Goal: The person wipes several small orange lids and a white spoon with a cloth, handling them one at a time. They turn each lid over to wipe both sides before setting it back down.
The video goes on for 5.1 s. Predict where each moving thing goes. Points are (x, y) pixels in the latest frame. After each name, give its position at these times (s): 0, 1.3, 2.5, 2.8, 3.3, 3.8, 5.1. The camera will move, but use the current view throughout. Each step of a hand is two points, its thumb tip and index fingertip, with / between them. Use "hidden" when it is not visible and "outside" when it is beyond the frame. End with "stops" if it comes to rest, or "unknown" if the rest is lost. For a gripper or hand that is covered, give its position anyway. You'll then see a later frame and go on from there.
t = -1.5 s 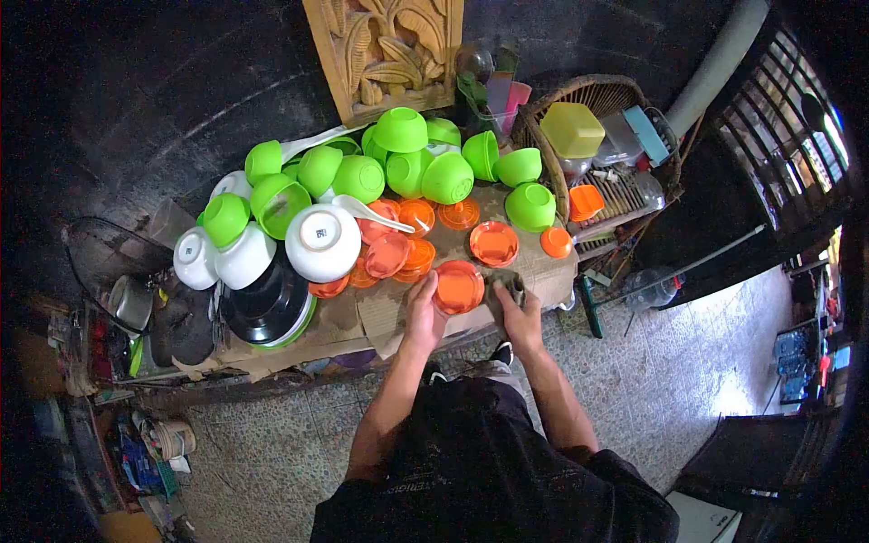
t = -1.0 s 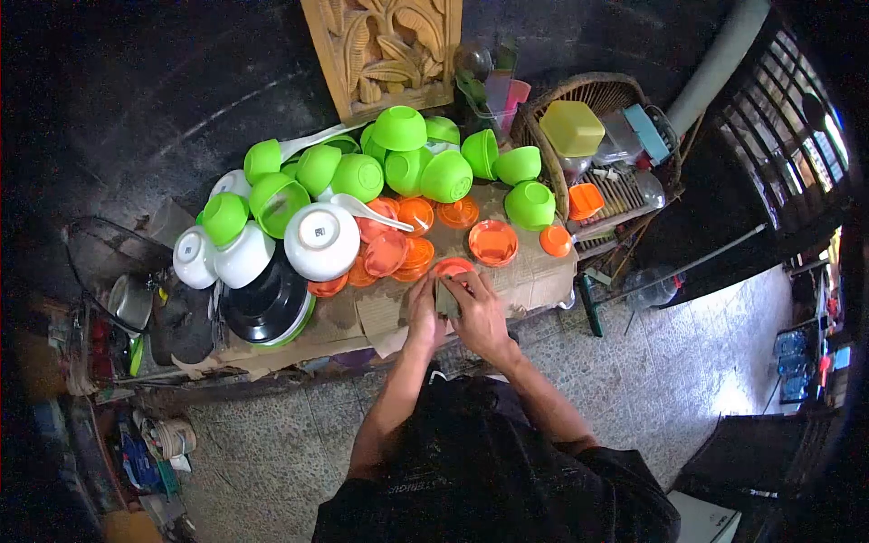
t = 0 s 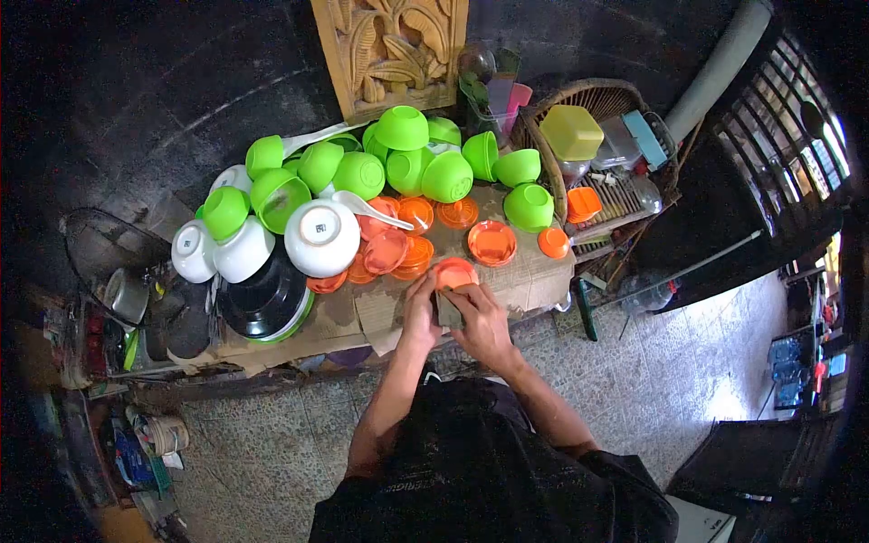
grey-green cloth: (449, 310) (489, 279) (488, 276) (455, 276) (445, 315) (466, 276) (446, 304)
right hand: (458, 322)/(447, 288) (484, 290)/(488, 261) (484, 285)/(485, 254) (459, 289)/(456, 256) (453, 321)/(439, 295) (471, 285)/(464, 255) (455, 311)/(444, 280)

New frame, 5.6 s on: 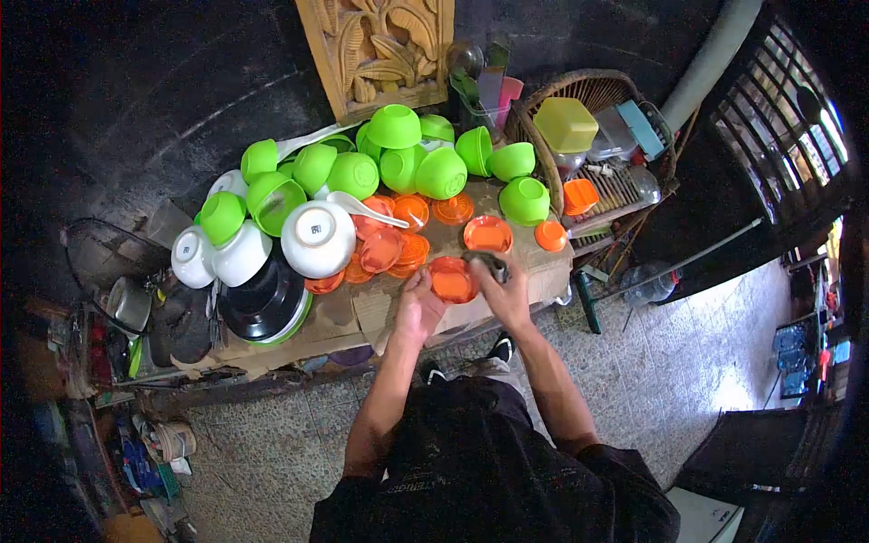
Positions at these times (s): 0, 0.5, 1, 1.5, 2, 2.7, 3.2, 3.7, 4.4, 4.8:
grey-green cloth: (489, 266) (446, 304) (460, 301) (438, 282) (451, 313) (436, 294) (472, 303) (519, 244) (517, 226) (505, 227)
small orange lid: (452, 280) (446, 274) (444, 280) (436, 285) (443, 277) (441, 270) (442, 275) (481, 247) (490, 231) (488, 235)
left hand: (423, 267)/(439, 256) (417, 260)/(441, 249) (420, 262)/(444, 252) (420, 265)/(441, 255) (417, 265)/(442, 253) (416, 266)/(440, 257) (417, 261)/(436, 249) (457, 233)/(455, 246) (473, 234)/(463, 240) (399, 244)/(387, 235)
right hand: (469, 268)/(474, 258) (451, 312)/(441, 284) (471, 310)/(452, 287) (447, 294)/(436, 262) (459, 322)/(445, 295) (439, 310)/(432, 275) (478, 321)/(466, 286) (505, 247)/(509, 235) (509, 229)/(513, 215) (492, 232)/(495, 217)

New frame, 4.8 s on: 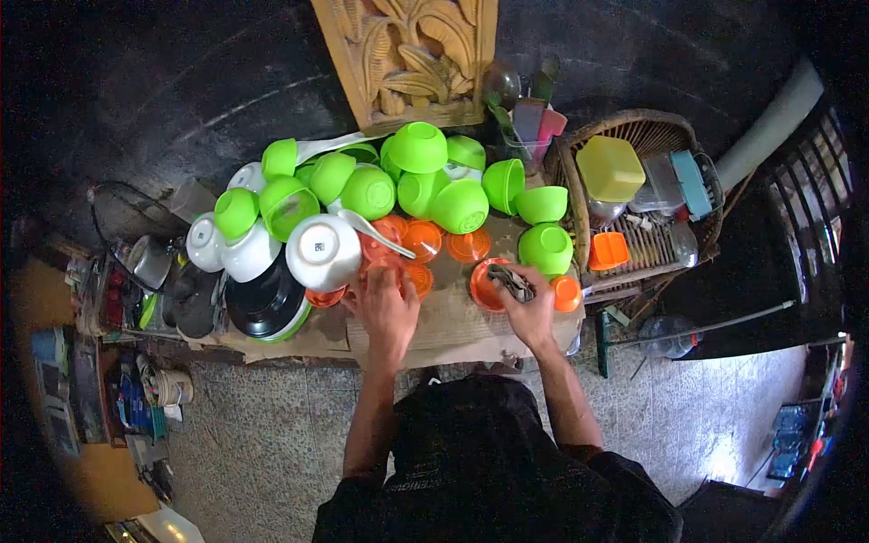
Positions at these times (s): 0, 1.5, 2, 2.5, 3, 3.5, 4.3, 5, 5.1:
grey-green cloth: (512, 282) (486, 334) (427, 354) (458, 334) (425, 358) (458, 328) (462, 339) (457, 350) (465, 335)
small orange lid: (383, 269) (444, 328) (443, 323) (445, 332) (441, 326) (445, 329) (446, 330) (451, 322) (451, 323)
left hand: (399, 277)/(388, 266) (424, 312)/(442, 299) (420, 306)/(448, 297) (423, 306)/(453, 302) (421, 308)/(450, 299) (425, 308)/(451, 303) (427, 309)/(452, 306) (424, 303)/(449, 302) (426, 302)/(451, 298)
right hand: (496, 285)/(505, 269) (479, 336)/(491, 316) (432, 370)/(428, 335) (465, 350)/(461, 317) (431, 372)/(425, 342) (461, 341)/(460, 311) (470, 349)/(465, 321) (462, 361)/(457, 334) (467, 347)/(467, 319)

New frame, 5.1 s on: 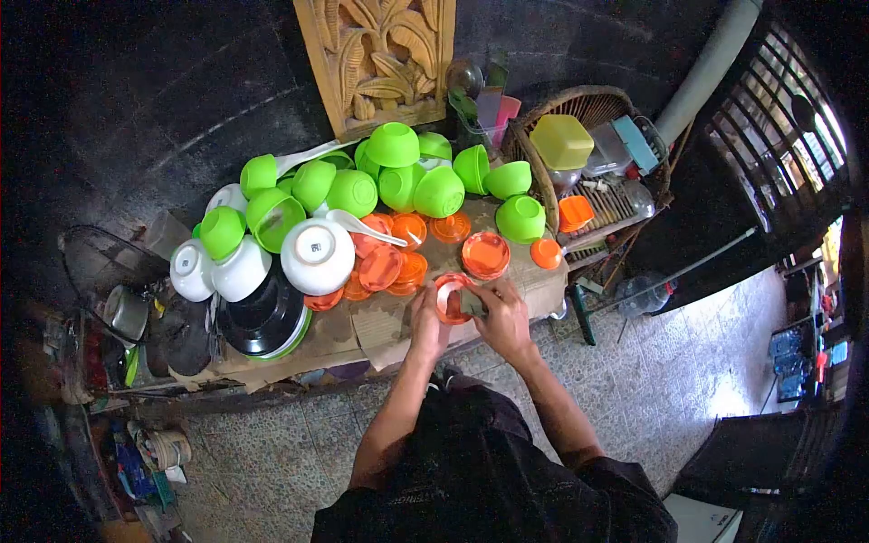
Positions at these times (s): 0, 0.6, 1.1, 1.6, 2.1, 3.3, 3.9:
grey-green cloth: (471, 301) (453, 324) (433, 303) (487, 287) (481, 319) (466, 306) (451, 325)
left hand: (427, 281)/(448, 274) (421, 282)/(444, 277) (412, 291)/(433, 281) (410, 286)/(426, 278) (420, 287)/(433, 284) (425, 286)/(443, 277) (421, 289)/(432, 273)
right hand: (475, 313)/(470, 284) (463, 333)/(450, 310) (446, 311)/(439, 289) (474, 303)/(480, 273) (481, 322)/(476, 295) (478, 317)/(466, 288) (464, 339)/(448, 309)

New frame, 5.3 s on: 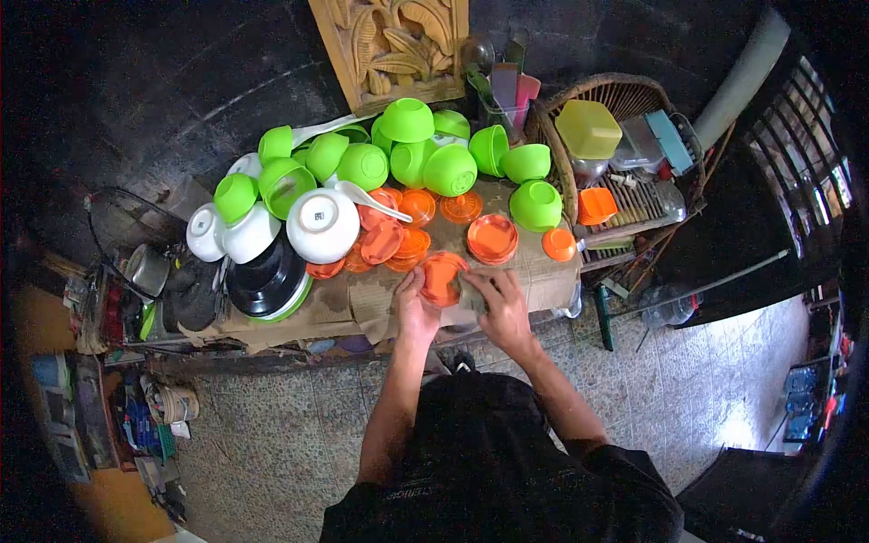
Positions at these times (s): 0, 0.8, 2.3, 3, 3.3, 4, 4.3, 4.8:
grey-green cloth: (472, 292) (452, 306) (494, 306) (516, 298) (501, 313) (483, 308) (480, 302) (487, 292)
small orange lid: (443, 278) (445, 274) (463, 272) (486, 240) (492, 236) stops
small orange lid: (382, 242) (382, 242) (382, 242) (382, 242) (382, 242) (378, 240) (381, 242) (409, 241)
left hand: (418, 266)/(436, 255) (418, 264)/(441, 254) (432, 260)/(448, 250) (474, 233)/(460, 231) (472, 236)/(455, 227) (394, 256)/(390, 248) (395, 258)/(392, 254) (404, 266)/(406, 259)
right hand: (484, 305)/(469, 276) (466, 320)/(448, 290) (482, 315)/(484, 286) (512, 302)/(510, 280) (494, 318)/(491, 297) (469, 312)/(476, 294) (464, 307)/(476, 297) (478, 285)/(474, 287)

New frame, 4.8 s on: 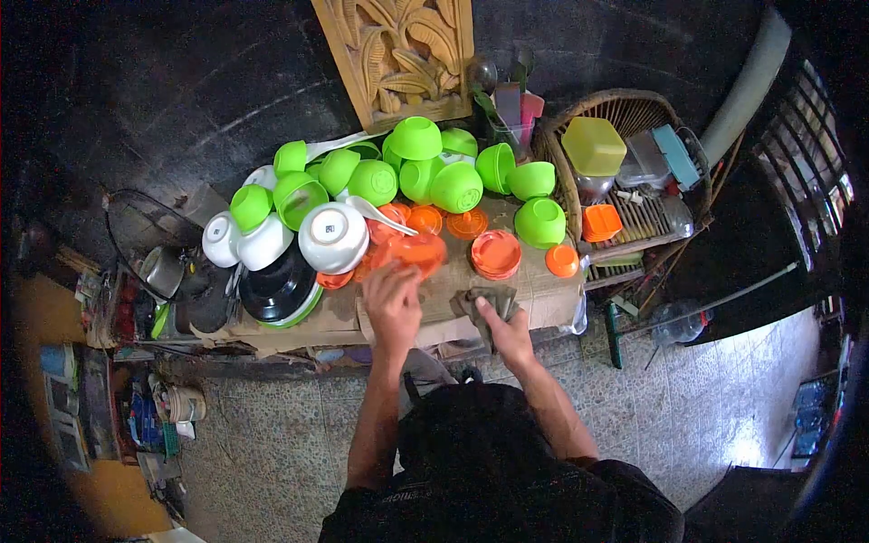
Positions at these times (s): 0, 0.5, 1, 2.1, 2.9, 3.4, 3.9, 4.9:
grey-green cloth: (487, 305) (497, 305) (492, 292) (449, 285) (464, 292) (445, 319) (475, 285) (463, 285)
small orange lid: (414, 255) (457, 299) (455, 298) (448, 304) (452, 299) (449, 293) (457, 301) (453, 303)
left hand: (407, 279)/(410, 272) (446, 300)/(445, 280) (432, 279)/(450, 270) (424, 273)/(452, 269) stops
right hand: (479, 299)/(475, 301) (473, 305)/(470, 305) (486, 297)/(491, 273) (455, 297)/(452, 270) (471, 303)/(465, 276) (452, 331)/(444, 304) (481, 300)/(481, 274) (474, 301)/(471, 275)

